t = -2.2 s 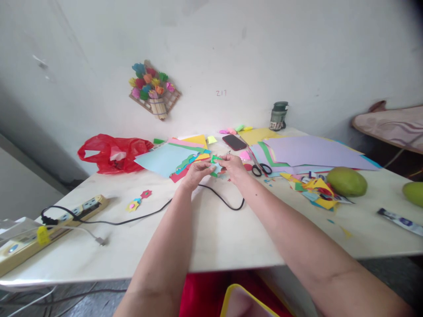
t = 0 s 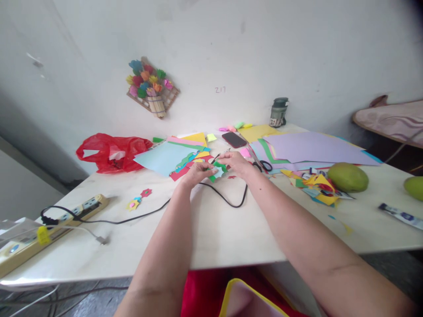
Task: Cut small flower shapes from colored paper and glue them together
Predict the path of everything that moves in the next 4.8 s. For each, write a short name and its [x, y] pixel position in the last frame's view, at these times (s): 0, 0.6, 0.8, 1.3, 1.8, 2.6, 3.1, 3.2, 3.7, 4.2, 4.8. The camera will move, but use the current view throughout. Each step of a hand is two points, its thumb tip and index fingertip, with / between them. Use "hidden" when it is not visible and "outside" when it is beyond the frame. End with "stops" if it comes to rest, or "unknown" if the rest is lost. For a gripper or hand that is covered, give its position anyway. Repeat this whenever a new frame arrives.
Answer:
right hand: [217, 161]/[216, 161] [218, 162]/[219, 162] [218, 160]/[219, 162] [217, 165]/[218, 164] [220, 161]/[222, 163] [223, 153]/[224, 157] [218, 160]/[220, 162] [217, 161]/[221, 164] [218, 165]/[223, 166] [221, 158]/[226, 160] [222, 161]/[223, 161]

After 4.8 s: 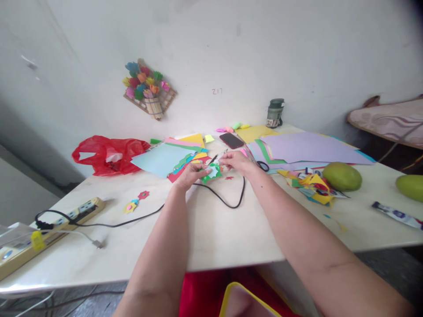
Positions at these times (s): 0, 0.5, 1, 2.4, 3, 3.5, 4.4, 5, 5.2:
green paper piece: [211, 173] [212, 173] [211, 175] [195, 164] [201, 174] stops
light blue paper flower: [212, 172] [214, 173] [213, 174] [198, 161] [202, 162] [211, 162] [217, 160] [212, 161] [212, 162]
left hand: [212, 171]/[210, 173] [213, 174]/[211, 174] [213, 174]/[211, 175] [199, 161]/[195, 162] [204, 160]/[201, 162] [214, 161]/[212, 162] stops
right hand: [219, 162]/[220, 162] [217, 165]/[220, 167] [221, 157]/[224, 159] [220, 160]/[219, 159] [219, 151]/[220, 161] [215, 157]/[218, 157] [219, 151]/[220, 158] [211, 157]/[209, 158] [211, 158]/[209, 158]

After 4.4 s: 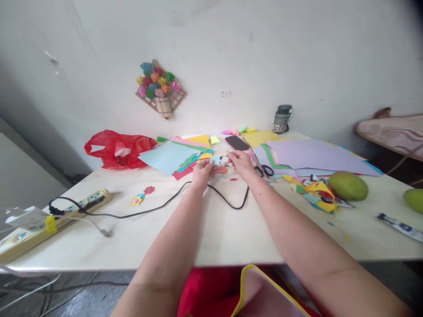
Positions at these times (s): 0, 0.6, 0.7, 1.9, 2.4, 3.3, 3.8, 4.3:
light blue paper flower: [223, 161] [219, 162] [218, 162] [217, 161] [216, 161] [215, 162] hidden hidden
left hand: [217, 160]/[215, 161] [219, 162]/[217, 163] [218, 161]/[218, 163] [218, 163]/[219, 162] [217, 164]/[215, 163] [216, 162]/[215, 164] [204, 153]/[202, 157] [200, 154]/[197, 158]
right hand: [226, 152]/[227, 159] [218, 157]/[216, 158] [218, 158]/[216, 158] [219, 158]/[217, 161] [217, 163]/[218, 162] [217, 164]/[215, 163] [226, 150]/[225, 159] [220, 161]/[220, 164]

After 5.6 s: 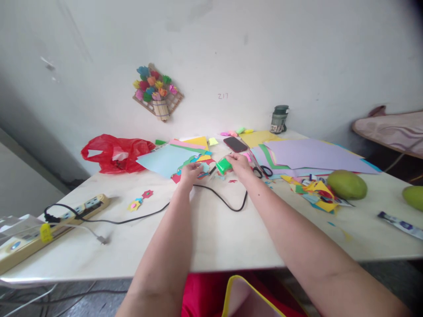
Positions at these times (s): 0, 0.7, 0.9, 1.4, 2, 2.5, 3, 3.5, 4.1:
green paper piece: [223, 165] [214, 169] [211, 164] [214, 165] [212, 167] [212, 165] [211, 171] stops
left hand: [206, 167]/[202, 166] [222, 176]/[215, 158] [217, 171]/[211, 158] [213, 170]/[214, 160] [222, 174]/[218, 161] [214, 174]/[218, 164] [215, 162]/[218, 164] [216, 163]/[215, 164] [214, 165]/[217, 170]
right hand: [225, 157]/[225, 159] [213, 162]/[214, 164] [213, 157]/[214, 159] [215, 155]/[216, 157] [218, 160]/[219, 158] [216, 159]/[219, 160] [217, 159]/[218, 160] [222, 158]/[223, 157] [217, 166]/[222, 167]

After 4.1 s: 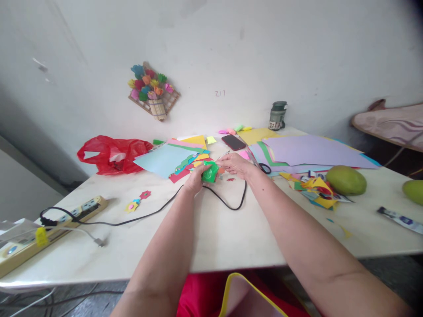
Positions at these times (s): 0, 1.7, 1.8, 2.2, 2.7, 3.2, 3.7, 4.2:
right hand: [214, 165]/[219, 166] [217, 156]/[219, 160] [218, 153]/[219, 159] [215, 157]/[219, 155] [212, 158]/[217, 161] [211, 159]/[216, 160] [211, 157]/[218, 163] [212, 160]/[211, 162]

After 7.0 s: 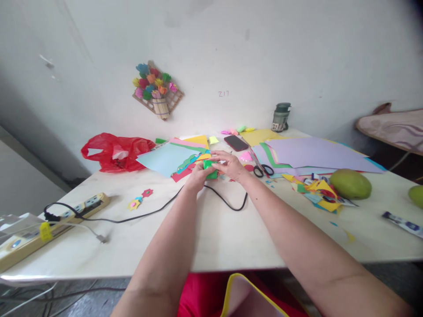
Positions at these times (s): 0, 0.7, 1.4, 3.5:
left hand: [218, 166]/[216, 165] [219, 167]/[217, 166] [219, 167]/[217, 166] [213, 158]/[214, 162]

